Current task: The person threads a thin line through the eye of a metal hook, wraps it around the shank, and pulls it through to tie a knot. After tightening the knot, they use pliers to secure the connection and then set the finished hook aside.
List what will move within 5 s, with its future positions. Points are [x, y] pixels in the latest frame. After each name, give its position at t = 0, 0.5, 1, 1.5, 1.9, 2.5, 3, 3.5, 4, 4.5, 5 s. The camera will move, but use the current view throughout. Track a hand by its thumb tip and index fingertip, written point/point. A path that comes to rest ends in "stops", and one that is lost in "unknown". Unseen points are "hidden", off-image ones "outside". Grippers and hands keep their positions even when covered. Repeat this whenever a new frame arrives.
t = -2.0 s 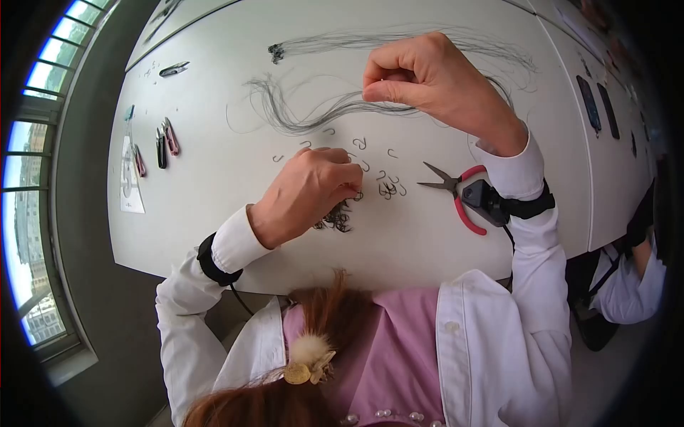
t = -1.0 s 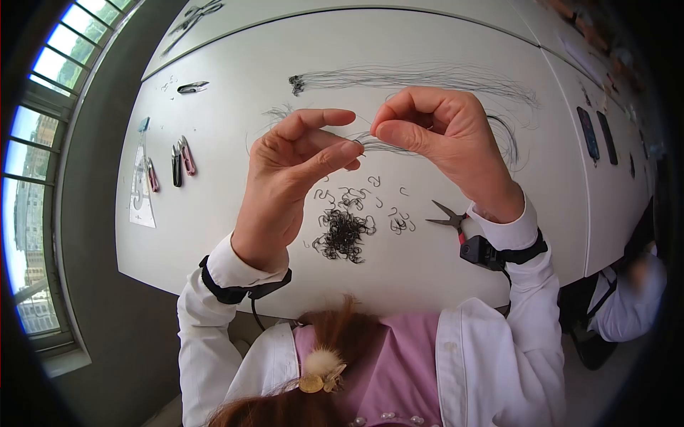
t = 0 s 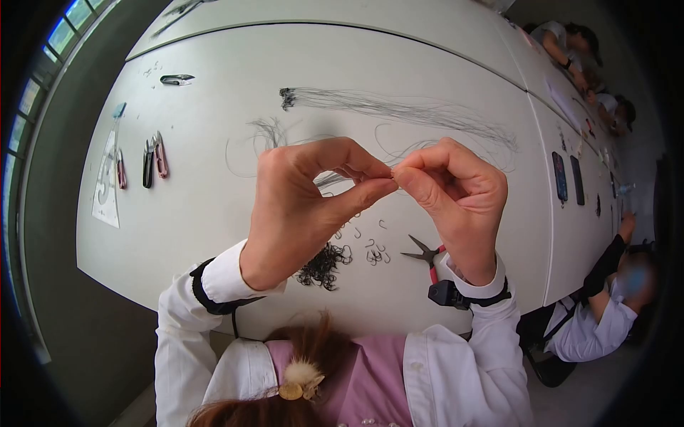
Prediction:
small metal fish hook: [392, 174] [392, 172] [392, 170] [392, 169] [386, 185] [404, 157] [385, 176] [392, 176] [381, 156] [375, 160] [371, 162]
single thin dark fishing line: [381, 144] [377, 144] [375, 144] [372, 144] [393, 182] [399, 148] [386, 172] [392, 171] [386, 180] [503, 127] [423, 146]
left hand: [389, 189]/[374, 180] [370, 155]/[365, 160] [381, 182]/[379, 188] [380, 187]/[374, 189] [376, 193]/[368, 197] [381, 171]/[379, 177] [380, 180]/[371, 188] [384, 182]/[372, 189] [371, 159]/[364, 167] [355, 149]/[342, 158] [354, 167]/[351, 168]
right hand: [396, 173]/[400, 170] [385, 189]/[375, 181] [398, 171]/[389, 172] [409, 155]/[401, 159] [391, 191]/[391, 153] [416, 154]/[423, 152] [395, 174]/[398, 169] [400, 177]/[405, 167] [359, 185]/[318, 186] [558, 103]/[547, 83] [489, 116]/[488, 76]

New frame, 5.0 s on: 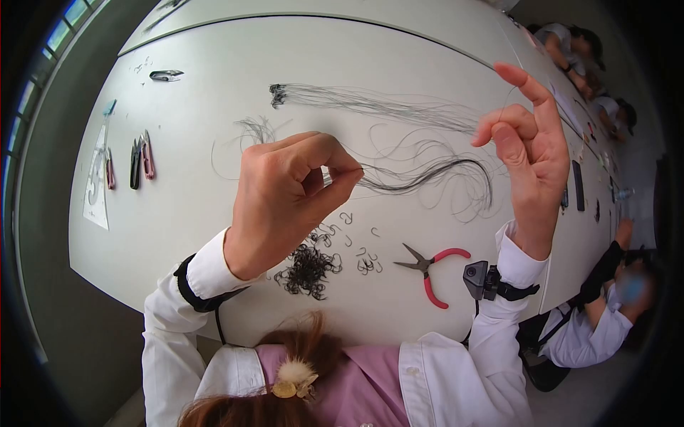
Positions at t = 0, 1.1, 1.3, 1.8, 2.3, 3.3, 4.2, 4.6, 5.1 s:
small metal fish hook: [362, 171] [376, 187] [379, 188] [381, 194] [381, 192] hidden [378, 203] [363, 181] [386, 221]
single thin dark fishing line: [422, 155] [400, 181] [391, 187] [385, 195] [383, 194] [388, 231] [403, 219] [376, 194] [395, 228]
left hand: [343, 175]/[341, 177] [355, 193]/[352, 192] [357, 195]/[357, 192] [359, 200]/[361, 195] [355, 199]/[360, 195] [359, 208]/[361, 204] [343, 212]/[348, 214] [333, 190]/[337, 189] [352, 223]/[354, 220]
right hand: [498, 124]/[498, 78] [429, 181]/[431, 163] [421, 190]/[417, 180] [420, 199]/[404, 189] [404, 194]/[397, 182] [388, 195]/[393, 195] [382, 198]/[382, 190] [390, 217]/[386, 218] [410, 209]/[417, 186]

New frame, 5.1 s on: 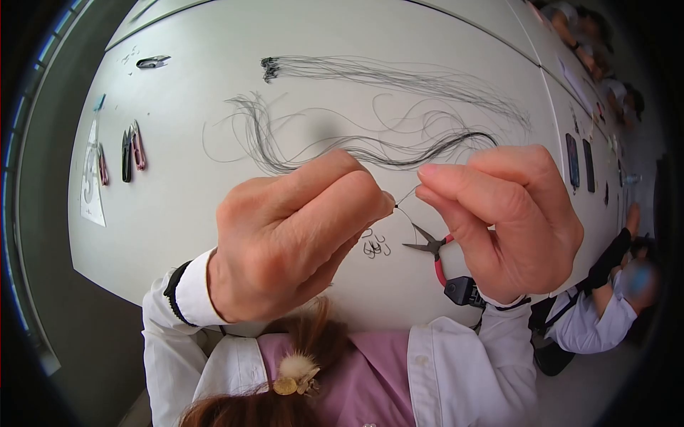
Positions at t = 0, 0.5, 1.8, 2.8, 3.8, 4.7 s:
small metal fish hook: [395, 206] [397, 208] [380, 189] [369, 179] stops
single thin dark fishing line: [407, 216] [411, 217] [408, 198] [389, 187] [396, 187] [390, 191]
left hand: [355, 208]/[357, 206] [364, 213]/[360, 210] [343, 198]/[346, 197] [332, 194]/[339, 193] [327, 191]/[334, 189] [334, 186]/[334, 186]
right hand: [424, 192]/[435, 166] [397, 189]/[394, 181] [481, 229]/[390, 177] [377, 219]/[374, 222] [374, 220]/[369, 205] [409, 217]/[391, 209]

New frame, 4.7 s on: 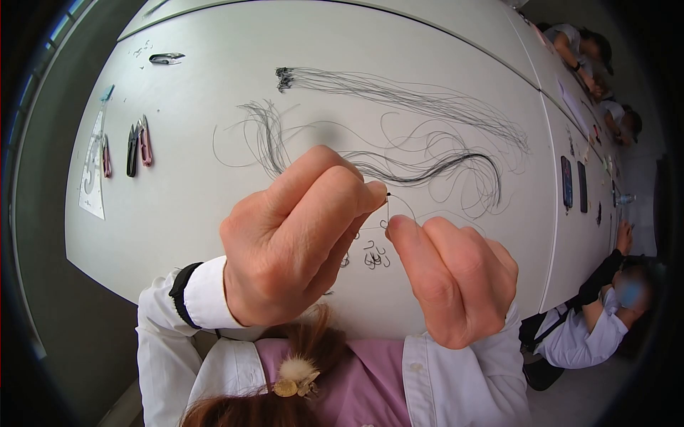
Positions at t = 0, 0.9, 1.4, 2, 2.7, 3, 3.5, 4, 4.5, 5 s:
small metal fish hook: [388, 194] [402, 229] [402, 220] [397, 225] [399, 220] [400, 218] [399, 213] [389, 208] [374, 190] [377, 193]
single thin dark fishing line: [405, 205] [408, 228] [414, 222] [413, 232] [412, 244] [413, 193] [396, 211] [380, 227] [388, 194] [393, 199]
left hand: [354, 197]/[357, 197] [372, 233]/[370, 230] [366, 221]/[371, 224] [366, 232]/[366, 233] [369, 227]/[369, 225] [372, 220]/[374, 218] [367, 217]/[371, 219] [358, 223]/[359, 221] [354, 200]/[348, 197] [358, 209]/[351, 206]
right hand: [420, 229]/[407, 220] [410, 203]/[417, 200] [417, 200]/[429, 196] [397, 234]/[417, 213] [394, 215]/[410, 208] [389, 211]/[393, 197] [404, 215]/[412, 207] [397, 211]/[406, 204] [345, 241]/[363, 191] [353, 242]/[354, 218]

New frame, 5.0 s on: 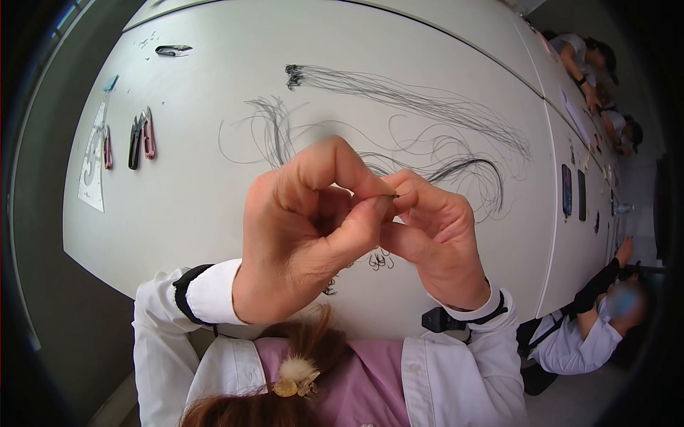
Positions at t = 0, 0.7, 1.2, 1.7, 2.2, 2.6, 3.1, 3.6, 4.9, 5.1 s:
small metal fish hook: [394, 196] [407, 209] [414, 219] [418, 226] [403, 206] [410, 217] [413, 226] [413, 227] [403, 216] [403, 218]
single thin dark fishing line: [409, 203] [422, 208] [428, 221] [429, 233] [410, 217] [418, 218] [420, 221] [420, 245] [401, 228] [401, 228]
left hand: [375, 212]/[369, 208] [376, 214]/[377, 214] [383, 223]/[381, 225] [379, 228]/[382, 231] [365, 207]/[381, 207] [369, 215]/[379, 218] [380, 224]/[381, 225] [373, 228]/[379, 229] [367, 218]/[380, 217] [371, 220]/[379, 218]
right hand: [366, 244]/[369, 220] [426, 219]/[431, 215] [433, 203]/[442, 193] [425, 203]/[427, 197] [403, 227]/[405, 220] [426, 215]/[426, 222] [428, 211]/[438, 200] [406, 217]/[407, 212] [414, 225]/[422, 216] [412, 227]/[421, 218]

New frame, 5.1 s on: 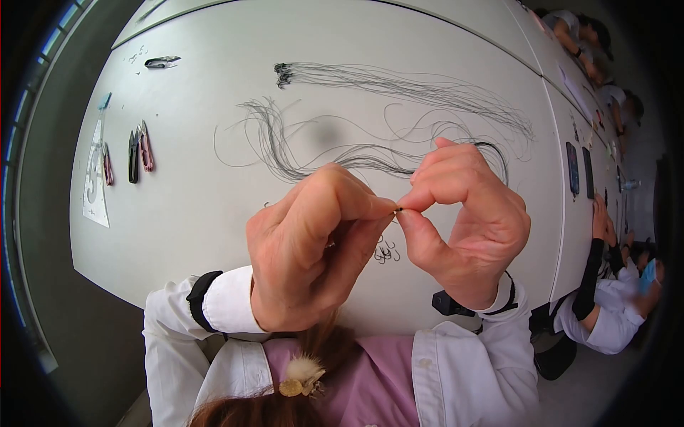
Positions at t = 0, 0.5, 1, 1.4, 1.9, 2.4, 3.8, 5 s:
small metal fish hook: [398, 210] [395, 208] [392, 208] [392, 209] [382, 193] [377, 183] [394, 205] [396, 219]
single thin dark fishing line: [397, 221] [394, 219] [392, 218] [392, 217] [407, 197] [400, 200] [410, 215] [409, 227]
left hand: [365, 215]/[372, 213] [365, 216]/[368, 212] [367, 219]/[367, 212] [364, 218]/[363, 210] [361, 206]/[359, 198] [356, 191]/[353, 189] [360, 208]/[364, 208] [370, 216]/[362, 223]
right hand: [409, 219]/[417, 210] [412, 207]/[416, 203] [409, 205]/[409, 200] [410, 204]/[408, 198] [370, 229]/[369, 150] [371, 212]/[383, 210] [425, 194]/[431, 185] [411, 178]/[425, 176]

